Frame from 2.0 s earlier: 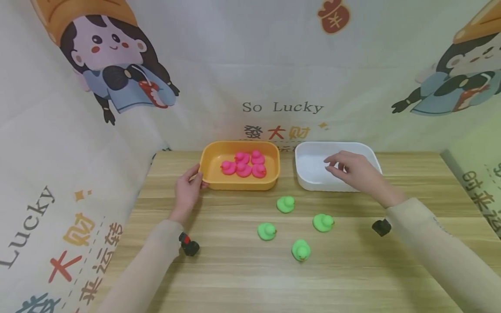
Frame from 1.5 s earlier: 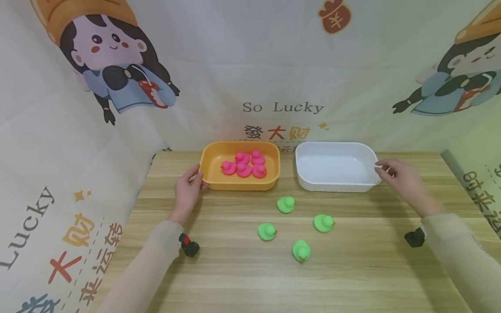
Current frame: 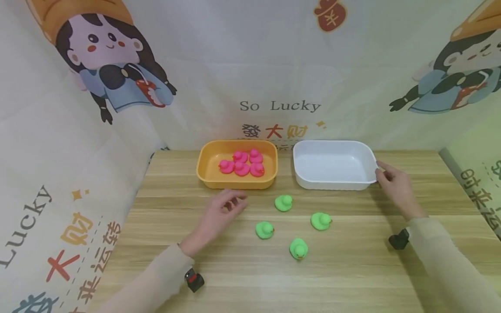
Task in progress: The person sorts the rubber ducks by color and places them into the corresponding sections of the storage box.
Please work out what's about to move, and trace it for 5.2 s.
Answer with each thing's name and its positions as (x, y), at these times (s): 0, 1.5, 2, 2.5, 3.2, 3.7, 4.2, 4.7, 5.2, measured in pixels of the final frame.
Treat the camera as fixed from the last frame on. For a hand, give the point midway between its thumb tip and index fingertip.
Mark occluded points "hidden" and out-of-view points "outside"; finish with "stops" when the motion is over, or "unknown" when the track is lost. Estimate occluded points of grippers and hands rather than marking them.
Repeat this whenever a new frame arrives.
green rubber duck: (265, 230) (282, 207) (309, 164) (314, 158) (309, 165) (308, 164) stops
left hand: (241, 197) (280, 203) (303, 163) (308, 156) (302, 159) (305, 159) (310, 166) (305, 201) (298, 238)

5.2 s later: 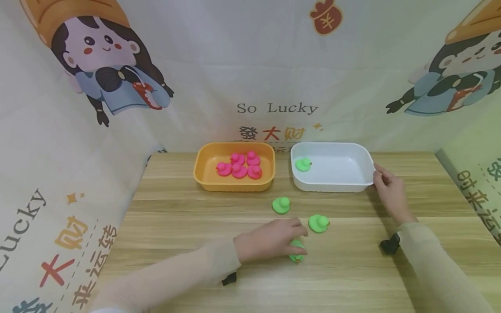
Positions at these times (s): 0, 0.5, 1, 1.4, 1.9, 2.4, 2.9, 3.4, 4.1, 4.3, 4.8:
green rubber duck: (297, 251) (297, 253) (299, 255) (303, 249) (310, 217) (314, 185) (311, 165) (305, 172) (306, 167) (306, 167) (300, 169)
left hand: (296, 240) (291, 250) (292, 250) (296, 245) (303, 214) (308, 183) (305, 166) (297, 169) (295, 164) stops

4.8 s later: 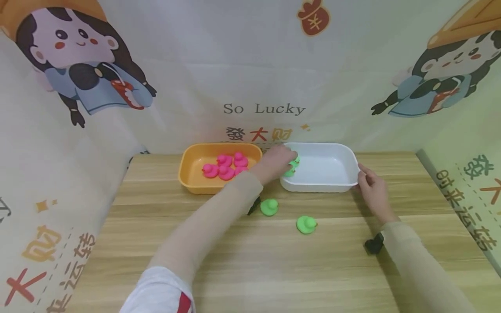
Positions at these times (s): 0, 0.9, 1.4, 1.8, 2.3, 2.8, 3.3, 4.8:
green rubber duck: (269, 207) (269, 207) (270, 206) (271, 206) (272, 207) (284, 200) (299, 175) (304, 171)
left hand: (284, 164) (269, 193) (266, 201) (267, 202) (268, 203) (280, 196) (294, 174) (295, 165)

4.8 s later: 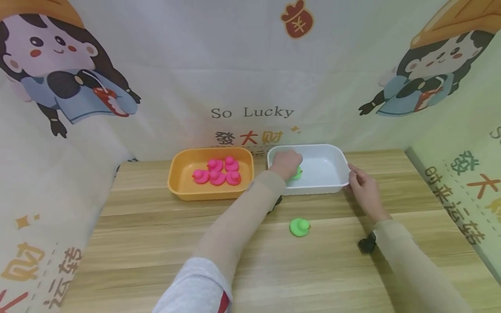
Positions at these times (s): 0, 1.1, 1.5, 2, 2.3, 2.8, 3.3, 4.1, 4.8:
green rubber duck: (299, 227) (299, 227) (299, 227) (301, 225) (302, 226) (302, 226) (303, 211) (305, 165) (304, 160)
left hand: (286, 167) (297, 183) (296, 201) (296, 220) (297, 221) (297, 220) (299, 205) (300, 163) (298, 158)

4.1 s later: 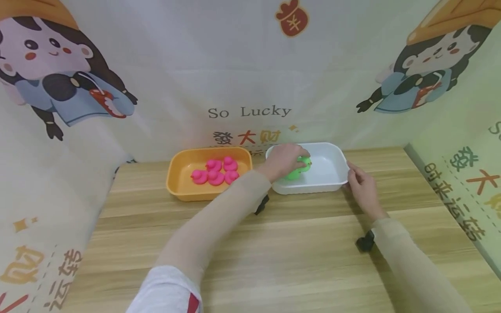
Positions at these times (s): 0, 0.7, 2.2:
left hand: (298, 162) (296, 156) (287, 160)

